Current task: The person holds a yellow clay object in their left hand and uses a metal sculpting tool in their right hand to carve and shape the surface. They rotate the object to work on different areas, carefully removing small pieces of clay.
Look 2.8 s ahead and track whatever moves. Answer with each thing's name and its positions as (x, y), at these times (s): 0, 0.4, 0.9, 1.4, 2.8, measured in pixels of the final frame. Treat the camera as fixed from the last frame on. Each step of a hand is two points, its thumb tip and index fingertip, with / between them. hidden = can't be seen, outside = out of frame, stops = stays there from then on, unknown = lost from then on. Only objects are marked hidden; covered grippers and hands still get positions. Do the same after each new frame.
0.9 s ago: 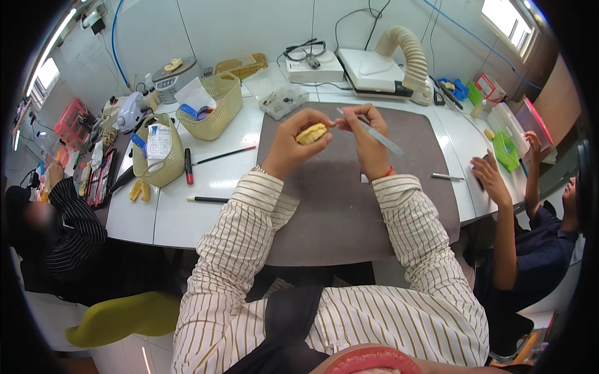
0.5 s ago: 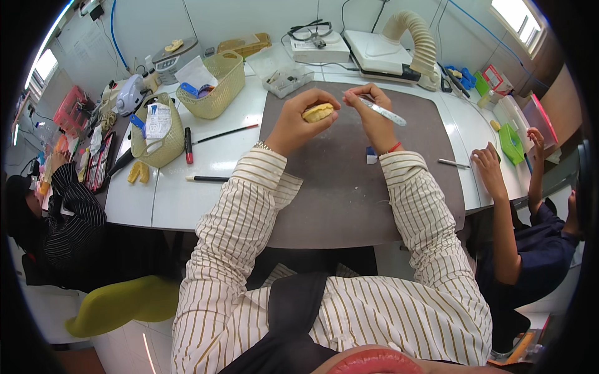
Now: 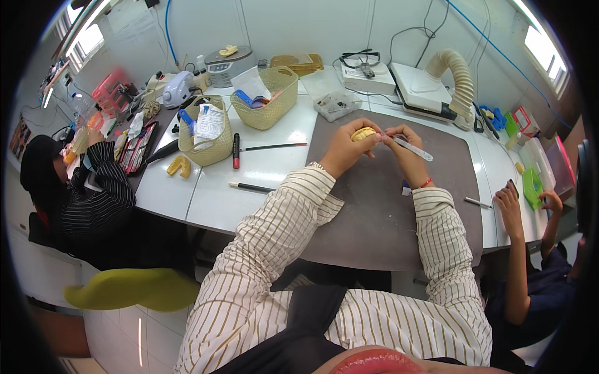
flat metal sculpting tool: (411, 148) (409, 149) (415, 150) (413, 152) (415, 163)
left hand: (379, 137)/(379, 135) (372, 128)/(374, 134) (356, 122)/(366, 129) (349, 117)/(371, 129) (351, 118)/(375, 121)

